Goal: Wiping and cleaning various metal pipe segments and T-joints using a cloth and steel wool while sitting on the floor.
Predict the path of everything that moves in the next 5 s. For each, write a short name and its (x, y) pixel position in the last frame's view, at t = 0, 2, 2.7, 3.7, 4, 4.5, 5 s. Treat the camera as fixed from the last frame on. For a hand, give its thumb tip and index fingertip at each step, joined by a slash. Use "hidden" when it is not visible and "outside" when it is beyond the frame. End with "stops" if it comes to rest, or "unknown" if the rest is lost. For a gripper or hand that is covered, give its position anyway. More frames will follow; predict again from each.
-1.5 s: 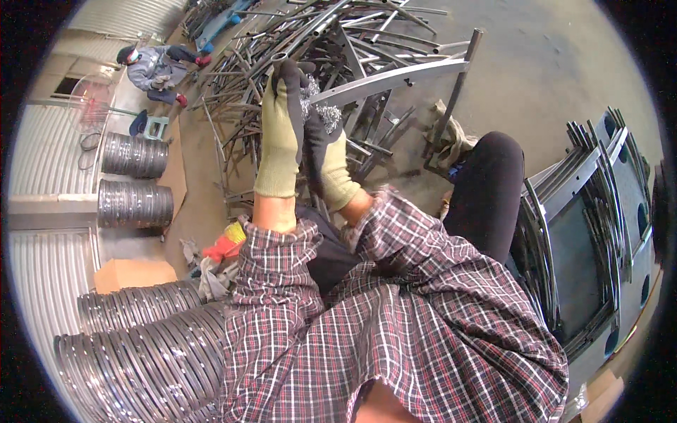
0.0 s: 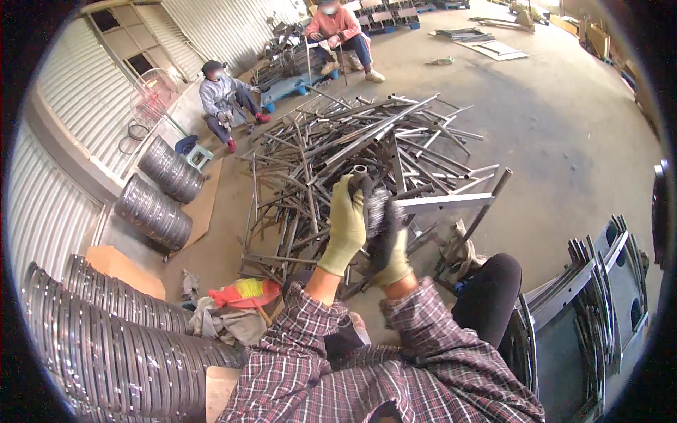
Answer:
H-shaped metal pipe frame: (428, 203) (428, 202) (447, 208) (415, 204) (430, 207) (416, 207) (432, 209)
steel wool ball: (378, 211) (444, 198) (380, 219) (423, 190) (398, 206) (415, 187) (422, 184)
left hand: (361, 184)/(360, 179) (366, 174)/(367, 172) (366, 184)/(377, 177) (367, 187)/(372, 174) (372, 187)/(373, 175) (369, 184)/(370, 172) (408, 206)/(384, 168)
right hand: (395, 203)/(378, 195) (458, 193)/(443, 180) (397, 219)/(381, 196) (448, 173)/(434, 168) (416, 187)/(407, 180) (430, 184)/(418, 159) (439, 180)/(429, 160)

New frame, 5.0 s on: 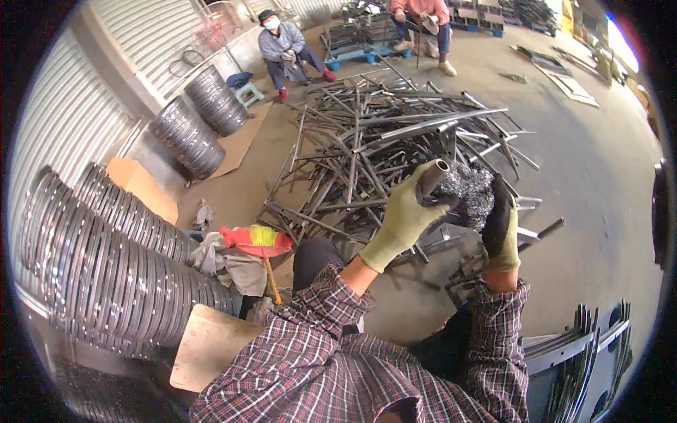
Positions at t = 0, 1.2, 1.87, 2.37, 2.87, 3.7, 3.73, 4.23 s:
H-shaped metal pipe frame: (471, 223) (466, 222) (470, 214) (468, 216) (475, 225) (488, 227) (489, 226) (465, 219)
steel wool ball: (468, 194) (446, 182) (414, 208) (408, 206) (412, 212) (431, 222) (432, 221) (457, 223)
left hand: (448, 212)/(435, 165) (422, 191)/(413, 169) (410, 170)/(411, 160) (401, 168)/(403, 145) (445, 139)/(449, 139) (464, 135)/(463, 137) (463, 135)/(461, 134) (439, 118)/(447, 126)
right hand: (486, 195)/(482, 171) (479, 180)/(471, 173) (434, 230)/(432, 208) (419, 216)/(414, 183) (418, 212)/(412, 198) (428, 216)/(424, 198) (430, 216)/(425, 194) (476, 230)/(473, 214)

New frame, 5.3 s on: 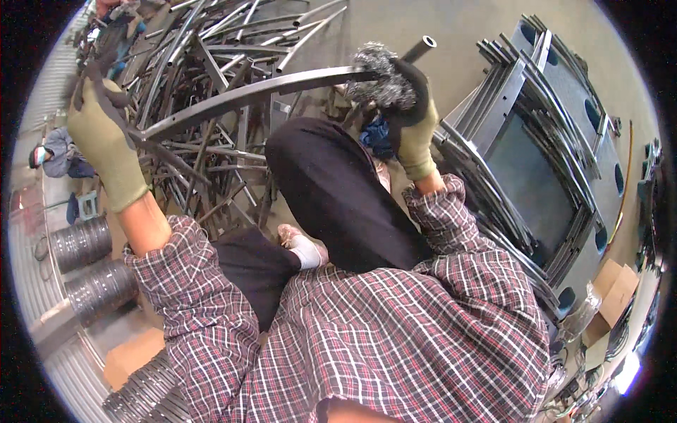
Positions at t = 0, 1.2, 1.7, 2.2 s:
H-shaped metal pipe frame: (254, 92) (199, 84) (182, 128) (156, 183)
dark blue cloth: (376, 137) (376, 137) (380, 163) (40, 139)
left hand: (89, 78)/(111, 83) (100, 102)/(108, 98) (81, 98)/(88, 98) (69, 118)/(72, 113)
right hand: (383, 96)/(399, 64) (395, 150)/(391, 142) (415, 135)/(412, 130) outside

